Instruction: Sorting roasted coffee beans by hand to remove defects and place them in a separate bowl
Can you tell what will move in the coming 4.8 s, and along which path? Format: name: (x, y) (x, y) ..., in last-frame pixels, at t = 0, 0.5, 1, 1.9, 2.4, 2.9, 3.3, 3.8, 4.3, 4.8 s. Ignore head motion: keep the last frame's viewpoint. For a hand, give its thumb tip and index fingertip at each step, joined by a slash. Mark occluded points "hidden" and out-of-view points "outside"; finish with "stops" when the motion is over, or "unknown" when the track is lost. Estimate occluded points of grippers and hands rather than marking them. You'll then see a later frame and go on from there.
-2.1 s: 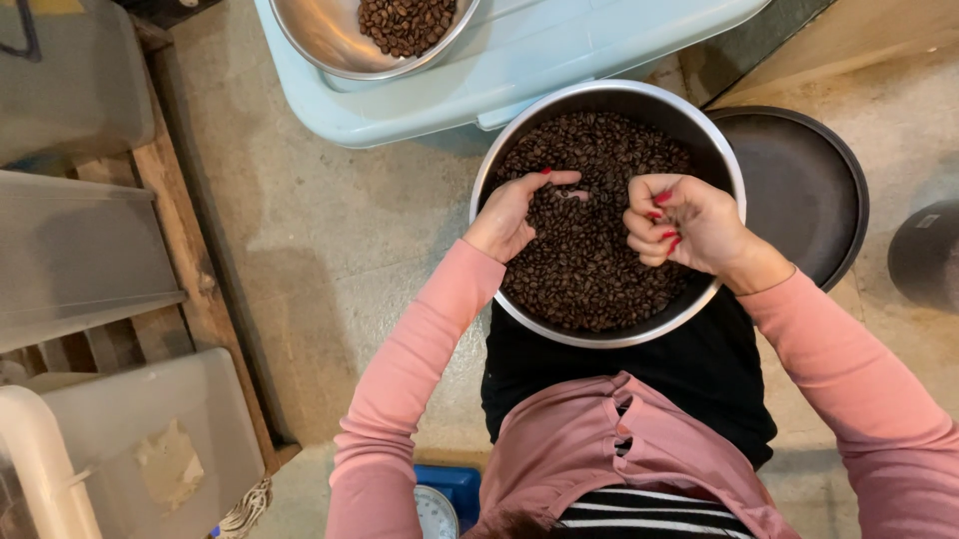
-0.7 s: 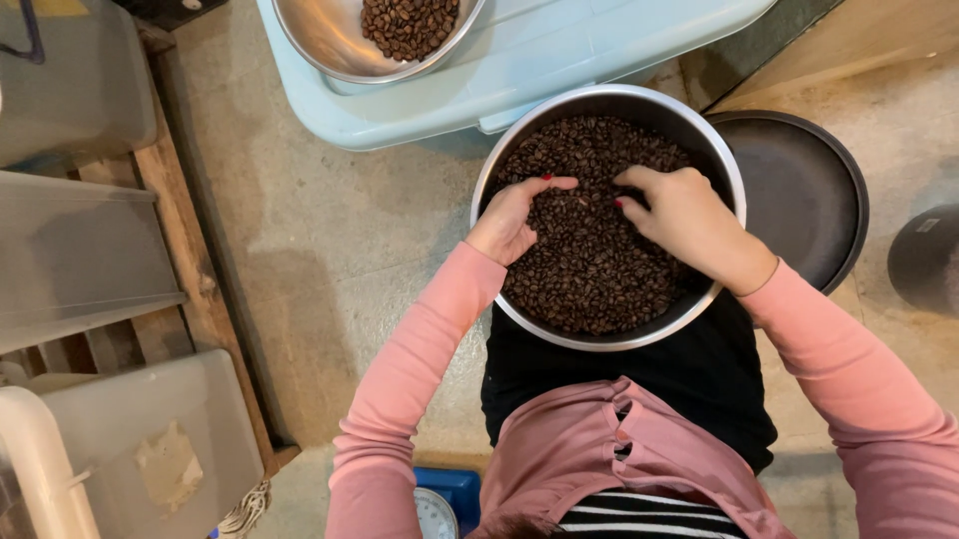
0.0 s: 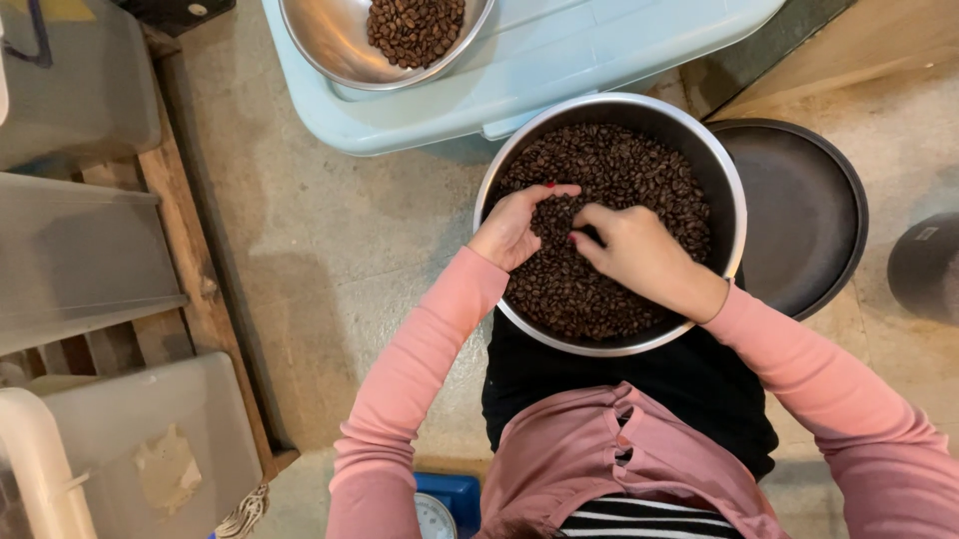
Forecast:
left hand: (549, 185)/(577, 188) (550, 187)/(576, 189) (550, 186)/(579, 189) (550, 186)/(582, 189) (546, 182)/(571, 170) (543, 237)/(529, 237) (543, 212)/(573, 206) (551, 186)/(545, 206) (542, 173)/(540, 188) (542, 207)/(572, 205)
right hand: (583, 235)/(577, 224) (578, 225)/(573, 216) (616, 199)/(600, 211) (644, 201)/(624, 194) (631, 238)/(611, 231) (642, 236)/(632, 223) (621, 230)/(607, 219) (595, 231)/(585, 223) (656, 206)/(639, 228) (637, 221)/(618, 218)

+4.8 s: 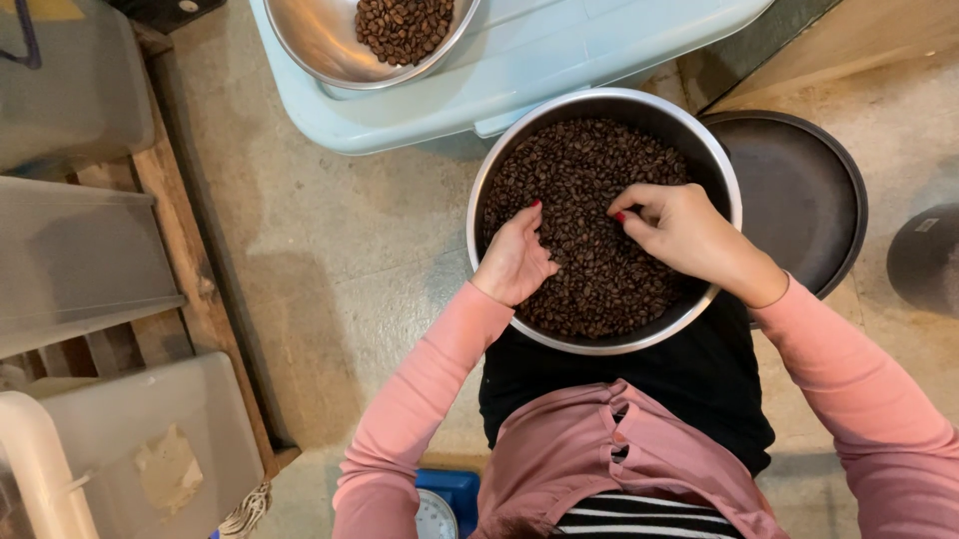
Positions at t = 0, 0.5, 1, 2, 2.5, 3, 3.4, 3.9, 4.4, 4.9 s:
small bunch of defective coffee beans: hidden hidden hidden (647, 220) (662, 198) hidden hidden hidden hidden hidden
left hand: (537, 206)/(568, 202) (542, 201)/(560, 203) (549, 187)/(539, 202) (549, 193)/(543, 205) (551, 191)/(542, 204) (551, 195)/(541, 208) (540, 220)/(568, 216) (537, 211)/(563, 202) (547, 212)/(538, 202) (535, 191)/(537, 197)
right hand: (633, 220)/(615, 216) (610, 250)/(599, 241) (609, 243)/(601, 239) (641, 205)/(638, 232) (662, 178)/(644, 189) (634, 165)/(624, 152) (431, 64)/(427, 69) (335, 14)/outside (664, 208)/(667, 189) (608, 187)/(598, 183)

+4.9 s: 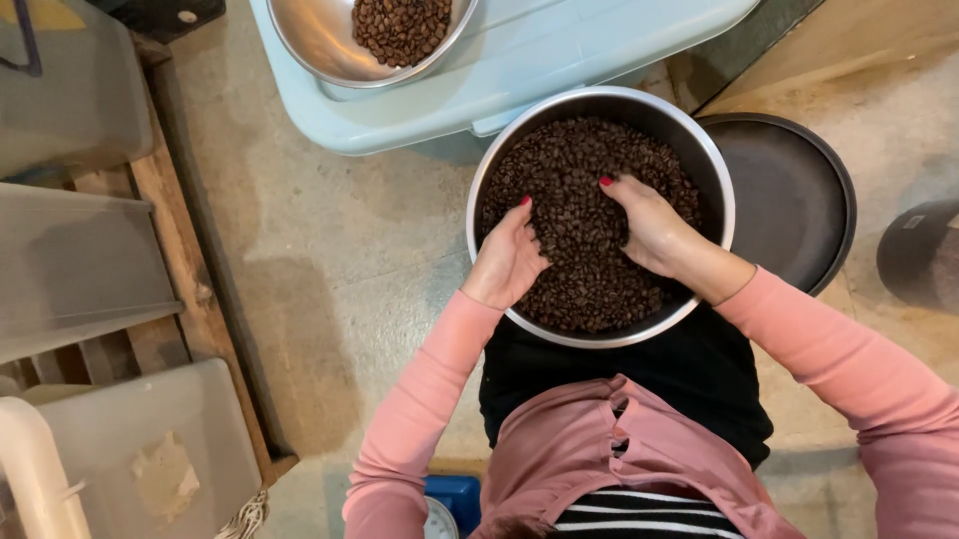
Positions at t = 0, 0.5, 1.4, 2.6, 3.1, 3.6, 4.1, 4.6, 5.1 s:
left hand: (532, 186)/(534, 194) (527, 201)/(547, 198) (528, 202)/(547, 198) (512, 196)/(549, 194) (511, 199)/(549, 197) (516, 204)/(549, 198) (512, 209)/(547, 200) (515, 215)/(517, 205) (528, 208)/(553, 195)
right hand: (604, 182)/(595, 179) (577, 233)/(570, 216) (620, 205)/(596, 204) (565, 218)/(554, 218) (563, 237)/(551, 235) (352, 10)/(361, 10) (539, 83)/(531, 80) (636, 170)/(638, 150) (605, 187)/(577, 173)

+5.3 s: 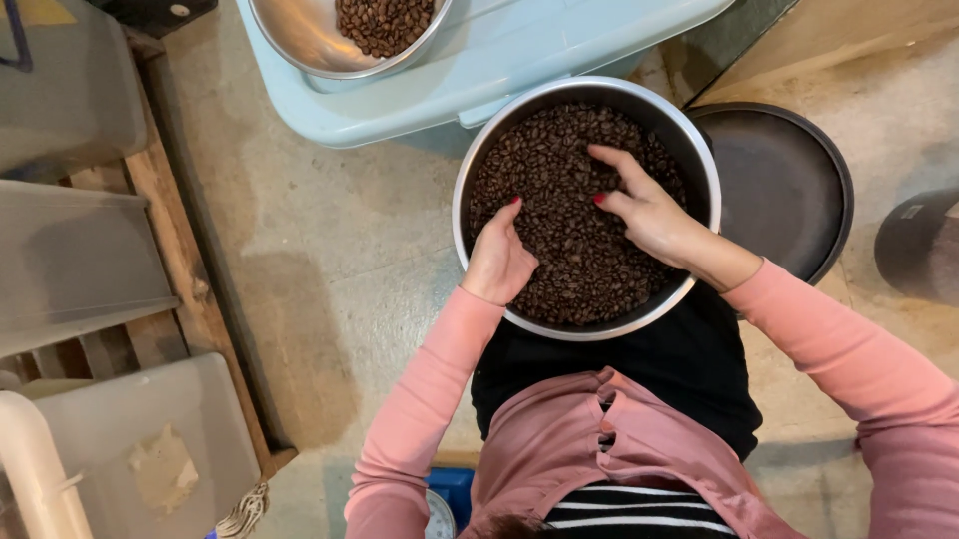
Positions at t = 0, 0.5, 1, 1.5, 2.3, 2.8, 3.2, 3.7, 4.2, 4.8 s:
left hand: (525, 179)/(521, 190) (529, 175)/(526, 191) (520, 210)/(547, 195) (521, 211)/(547, 196) (529, 180)/(519, 190) (523, 212)/(545, 195) (523, 212)/(544, 196) (531, 184)/(524, 196) stops
right hand: (591, 193)/(584, 145) (601, 233)/(592, 219) (621, 216)/(622, 210) (652, 180)/(621, 186) (589, 262)/(581, 263) (602, 258)/(587, 270) (586, 274)/(580, 273) (607, 265)/(587, 271) (621, 232)/(608, 214) (591, 279)/(572, 276)

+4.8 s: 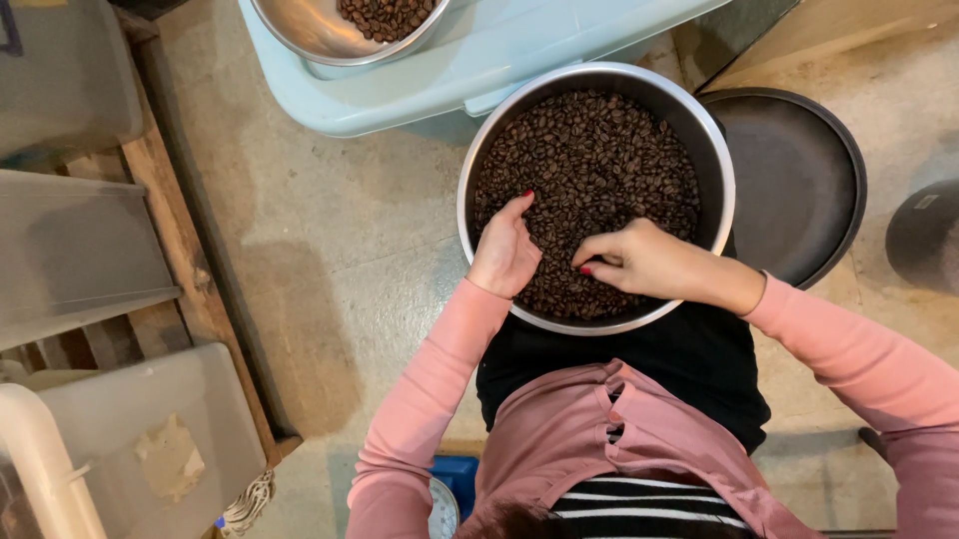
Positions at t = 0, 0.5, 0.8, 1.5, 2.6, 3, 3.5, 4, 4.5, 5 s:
left hand: (535, 178)/(535, 183) (540, 167)/(532, 182) (539, 166)/(529, 181) (539, 169)/(526, 186) (539, 170)/(527, 184) (538, 177)/(524, 191) (539, 186)/(535, 186) (523, 227)/(514, 209) (523, 261)/(530, 237) (547, 258)/(548, 254)
right hand: (597, 270)/(577, 266) (587, 275)/(570, 266) (587, 278)/(584, 271) (652, 158)/(629, 162) (625, 170)/(616, 163) (655, 175)/(638, 194) (653, 189)/(635, 189) (637, 228)/(615, 225) (614, 221)/(596, 217) (603, 223)/(591, 220)

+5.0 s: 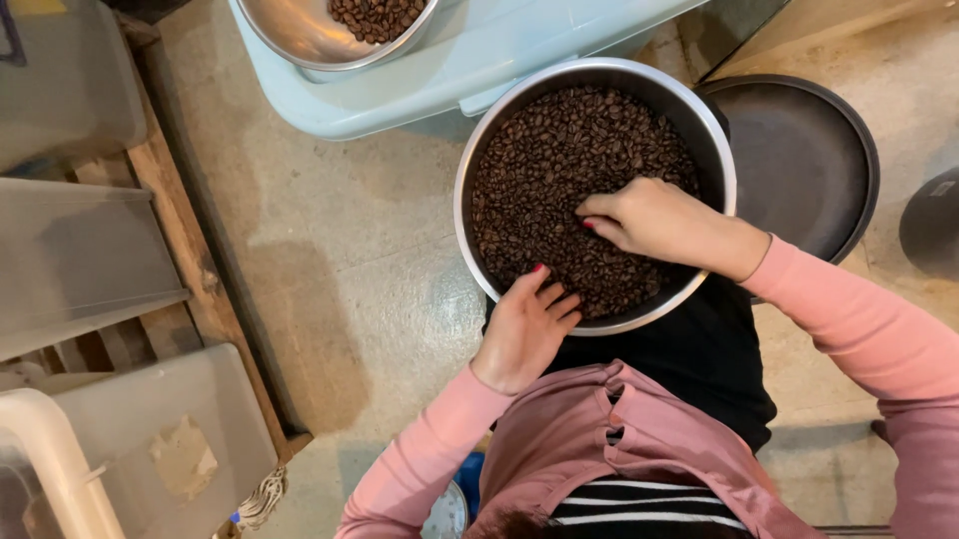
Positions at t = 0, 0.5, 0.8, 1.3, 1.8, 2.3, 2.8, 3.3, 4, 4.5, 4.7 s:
left hand: (543, 264)/(546, 257) (534, 162)/(549, 206) (562, 227)/(582, 211) (547, 236)/(551, 219) (512, 238)/(493, 214) (546, 201)/(579, 197) (559, 172)/(548, 192) (551, 178)/(541, 193) (538, 191)/(547, 199) (540, 191)/(555, 198) (538, 194)/(556, 197)
right hand: (601, 226)/(589, 223) (640, 176)/(630, 168) (635, 180)/(623, 172) (639, 176)/(632, 162) (657, 176)/(646, 165) (653, 203)/(639, 193) (636, 271)/(618, 267) (655, 220)/(643, 238) (631, 210)/(607, 207) (597, 249)/(582, 241) (591, 251)/(583, 244)

